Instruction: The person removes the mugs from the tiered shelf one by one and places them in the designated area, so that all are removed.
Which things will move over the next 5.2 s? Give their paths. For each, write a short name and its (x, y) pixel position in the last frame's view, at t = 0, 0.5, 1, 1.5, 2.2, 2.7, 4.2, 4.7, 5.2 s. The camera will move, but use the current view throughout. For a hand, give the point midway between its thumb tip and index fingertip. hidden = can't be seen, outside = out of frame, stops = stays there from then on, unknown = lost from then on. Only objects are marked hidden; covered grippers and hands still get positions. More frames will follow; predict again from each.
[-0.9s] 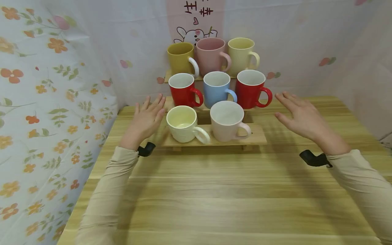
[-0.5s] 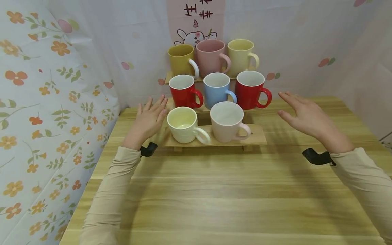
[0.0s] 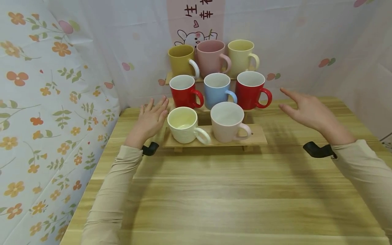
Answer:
right hand: (282, 96) (281, 88) (280, 83) (278, 80) (272, 75) (268, 69) (257, 59) (254, 63) (254, 61)

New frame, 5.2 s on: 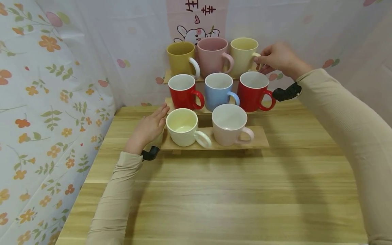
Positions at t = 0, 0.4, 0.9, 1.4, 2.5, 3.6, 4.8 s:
pale yellow mug: (244, 54) (246, 55) (255, 53) (268, 51) (280, 61) (271, 81) (268, 95)
right hand: (258, 61) (260, 60) (269, 60) (282, 58) (293, 67) (279, 90) (270, 102)

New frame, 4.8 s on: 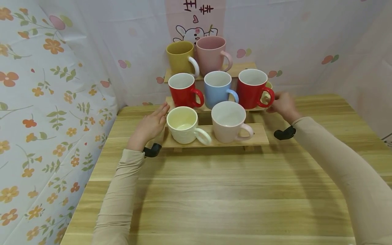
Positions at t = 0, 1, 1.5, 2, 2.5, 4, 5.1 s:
pale yellow mug: (267, 93) (264, 98) stops
right hand: (269, 100) (267, 103) (267, 104) (266, 104) (266, 104) (273, 88) (272, 74)

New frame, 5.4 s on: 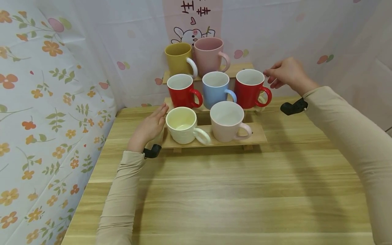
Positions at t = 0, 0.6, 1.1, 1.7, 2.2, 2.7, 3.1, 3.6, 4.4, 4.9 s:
right hand: (267, 72) (265, 66) (260, 62) (257, 56) (252, 56) (244, 56) (238, 55) (230, 56) (222, 60) (223, 60)

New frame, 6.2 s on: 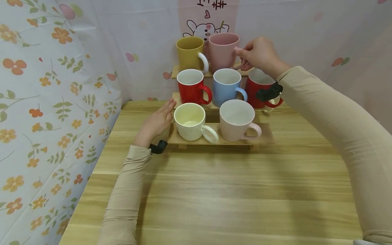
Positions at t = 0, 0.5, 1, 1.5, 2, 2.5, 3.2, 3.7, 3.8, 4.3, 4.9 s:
dusty pink mug: (224, 51) (229, 49) (237, 46) (245, 46) (253, 47) (266, 47) (279, 50) (288, 52) (289, 53) (298, 58) (303, 66)
right hand: (239, 54) (245, 50) (254, 48) (262, 49) (269, 50) (281, 50) (295, 54) (304, 56) (305, 57) (313, 64) (317, 72)

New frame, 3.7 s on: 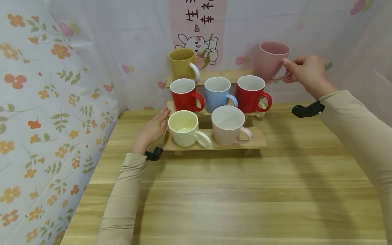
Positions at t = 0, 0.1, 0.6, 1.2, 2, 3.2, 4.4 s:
dusty pink mug: (271, 61) (273, 61) (281, 66) (287, 73) (287, 86) (279, 98) (277, 99)
right hand: (286, 64) (288, 64) (296, 70) (300, 78) (299, 93) (289, 103) (286, 105)

